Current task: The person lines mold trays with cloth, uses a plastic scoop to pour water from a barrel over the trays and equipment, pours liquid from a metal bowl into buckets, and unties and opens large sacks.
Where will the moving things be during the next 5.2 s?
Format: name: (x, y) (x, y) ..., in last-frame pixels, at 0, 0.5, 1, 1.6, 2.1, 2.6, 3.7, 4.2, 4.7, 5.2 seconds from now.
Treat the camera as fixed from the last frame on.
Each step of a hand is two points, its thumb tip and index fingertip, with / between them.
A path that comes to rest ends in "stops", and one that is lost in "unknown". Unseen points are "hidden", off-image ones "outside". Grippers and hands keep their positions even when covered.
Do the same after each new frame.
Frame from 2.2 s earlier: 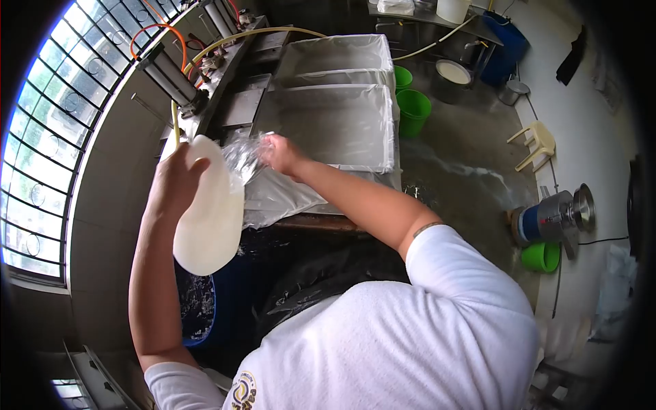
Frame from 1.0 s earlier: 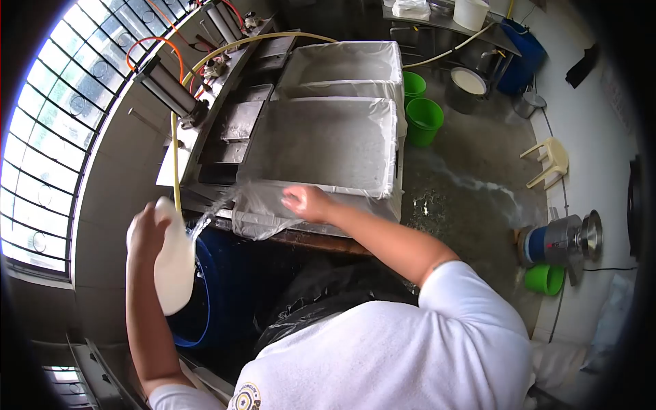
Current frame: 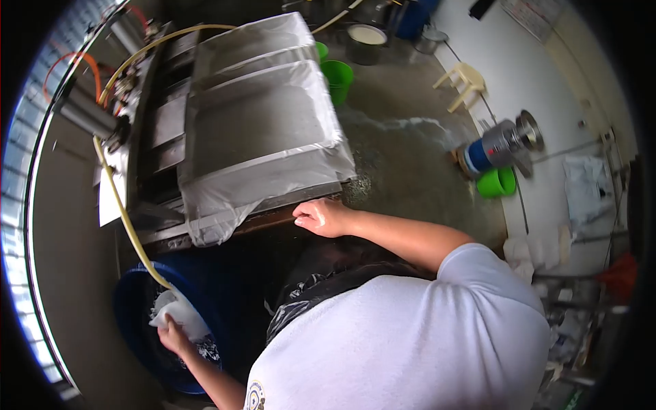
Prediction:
white plastic jug scoop: (182, 316) (274, 261) (457, 148) (490, 166) (521, 158) (483, 214) (469, 113) (369, 250) (281, 306) (168, 357)
left hand: (165, 314)/(167, 315) (244, 271)/(234, 269) (461, 131)/(462, 141) (411, 111)/(406, 118) (419, 81)/(414, 85) (446, 91)/(441, 91) (464, 124)/(449, 106) (359, 238)/(346, 247) (290, 324)/(276, 322) (179, 361)/(170, 366)
right hand: (299, 221)/(298, 215) (353, 218)/(336, 195) (449, 172)/(449, 141) (505, 149)/(504, 156) (529, 161)/(536, 168) (490, 200)/(488, 207) (484, 115)/(472, 117) (407, 173)/(403, 176) (323, 185)/(311, 173) (294, 170)/(277, 149)

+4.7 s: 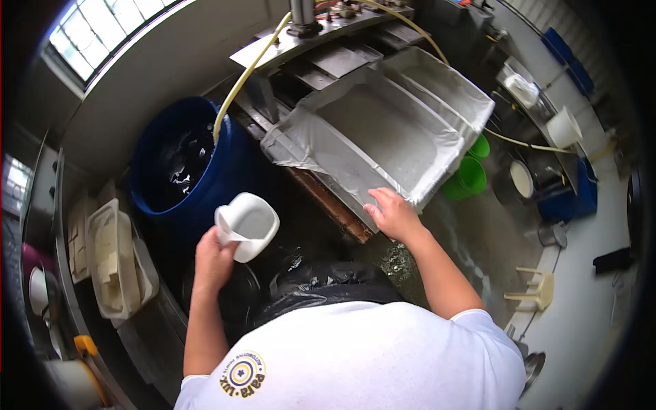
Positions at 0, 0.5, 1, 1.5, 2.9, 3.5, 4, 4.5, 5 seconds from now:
white plastic jug scoop: (249, 224) (157, 159) (196, 161) (179, 120) (520, 142) (518, 127) (486, 79) (516, 117) (525, 185)
left hand: (237, 239)/(233, 227) (159, 170)/(151, 164) (198, 171)/(197, 166) (177, 112)/(172, 111) (468, 107)/(457, 103) (467, 130)/(458, 121) (466, 133)/(460, 117) (427, 88)/(422, 86) (423, 87)/(421, 90)
right hand: (368, 206)/(372, 192) (367, 182)/(375, 157) (364, 188)/(377, 155) (360, 180)/(367, 165) (517, 121)/(517, 106) (521, 111)/(519, 98) (471, 45)/(467, 41) (534, 114)/(535, 104) (540, 180)/(543, 176)

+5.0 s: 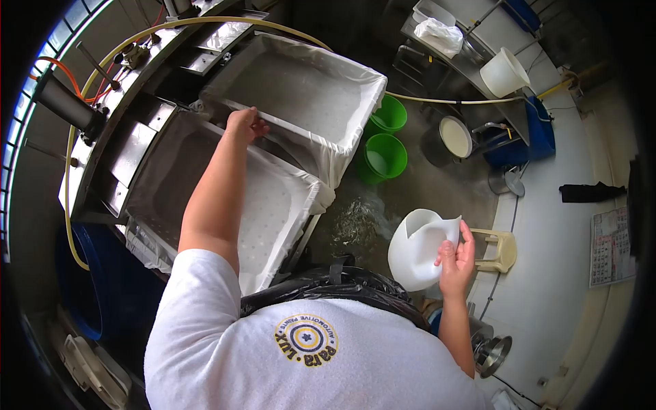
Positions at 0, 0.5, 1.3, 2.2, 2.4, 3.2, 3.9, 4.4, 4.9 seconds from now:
white plastic jug scoop: (420, 249) (415, 250) (412, 249) (419, 250) (433, 267) (464, 264) (504, 216) (536, 139) (524, 107)
left hand: (256, 108)/(257, 111) (253, 116)/(254, 114) (242, 108)/(244, 104) (353, 194)/(352, 192) (363, 243)/(359, 238) (381, 223)/(376, 221) (417, 177)/(408, 177) (433, 167)/(420, 172) (442, 216)/(436, 221)
right hand: (448, 241)/(459, 222) (445, 245)/(458, 224) (440, 243)/(452, 222) (449, 245)/(459, 224) (447, 251)/(454, 229) (491, 268)/(492, 260) (521, 189)/(519, 189) (552, 131)/(556, 130) (528, 115)/(535, 115)

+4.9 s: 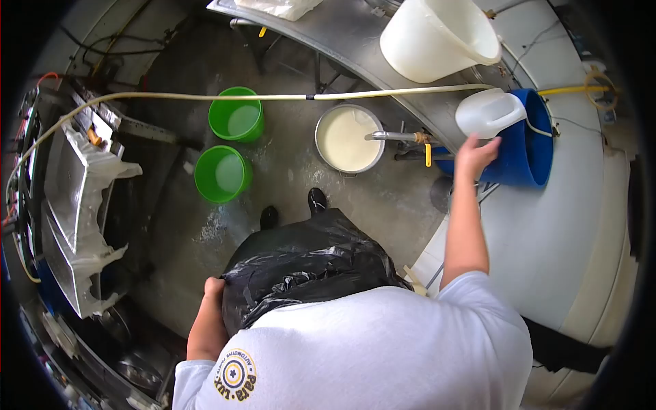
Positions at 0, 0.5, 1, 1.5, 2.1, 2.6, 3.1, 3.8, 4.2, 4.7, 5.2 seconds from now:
green plastic bucket: (222, 174) (222, 174) (222, 174) (225, 210) (217, 245) (203, 237) (208, 216) (240, 189) stops
green plastic bucket: (237, 115) (237, 115) (237, 115) (246, 156) (253, 178) (242, 171) (242, 161) (267, 155) stops
large metal bowl: (350, 138) (350, 138) (350, 138) (350, 138) (350, 138) (350, 138) (350, 138) (350, 138) (335, 141) (332, 148) (318, 172)
left hand: (224, 280)/(221, 281) (269, 286)/(278, 293) (234, 203)/(239, 212) (227, 229)/(231, 230) (229, 267)/(232, 265) (216, 259)/(219, 257) (226, 238)/(226, 236) (305, 189)/(306, 195) (315, 173)/(329, 172) (305, 172)/(310, 173) (294, 195)/(301, 196)
right hand: (469, 134)/(491, 136) (363, 225)/(372, 232) (253, 141)/(266, 143) (266, 149)/(270, 142) (279, 167)/(279, 162) (270, 153)/(269, 149) (272, 150)/(272, 146) (332, 190)/(334, 191) (364, 178)/(365, 179) (368, 154)/(368, 157) (332, 141)/(339, 134)

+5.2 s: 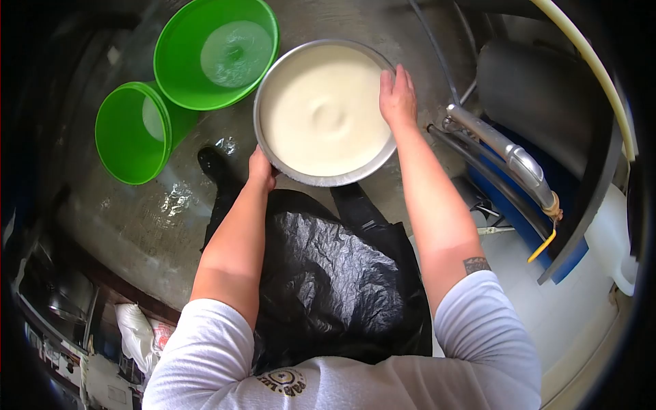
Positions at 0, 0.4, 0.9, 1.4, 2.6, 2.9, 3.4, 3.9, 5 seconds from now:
large metal bowl: (326, 113) (300, 141) (293, 164) (301, 170) (251, 192) (248, 175) (253, 170) (251, 162) (256, 153)
left hand: (265, 138)/(277, 142) (242, 161)/(253, 162) (224, 157)/(242, 163) (231, 155)/(241, 163) (180, 197)/(202, 195) (182, 191)/(203, 189) (191, 184)/(210, 184) (186, 179)/(207, 182) (198, 170)/(210, 185)
right hand: (384, 73)/(401, 66) (357, 77)/(352, 91) (363, 135)/(353, 140) (368, 153)/(358, 154) (391, 130)/(375, 130) (383, 126)/(371, 124) (379, 125)/(369, 122) (377, 124)/(367, 119) (373, 120)/(363, 119)

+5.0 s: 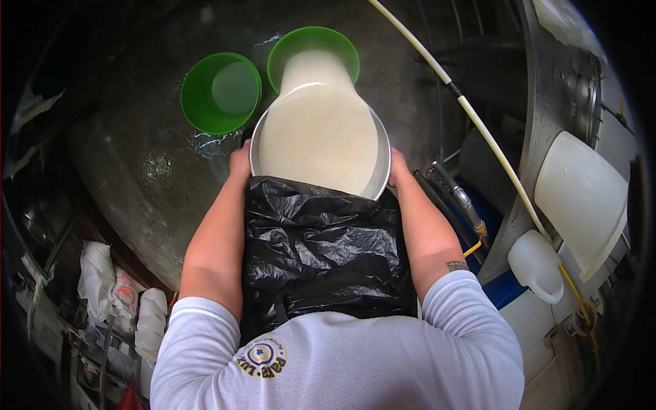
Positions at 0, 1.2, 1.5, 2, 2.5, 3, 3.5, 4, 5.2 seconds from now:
left hand: (249, 139)/(250, 153) (249, 137)/(252, 151) (253, 136)/(253, 150) (256, 137)/(254, 149) (257, 137)/(254, 149) (256, 137)/(259, 144) stops

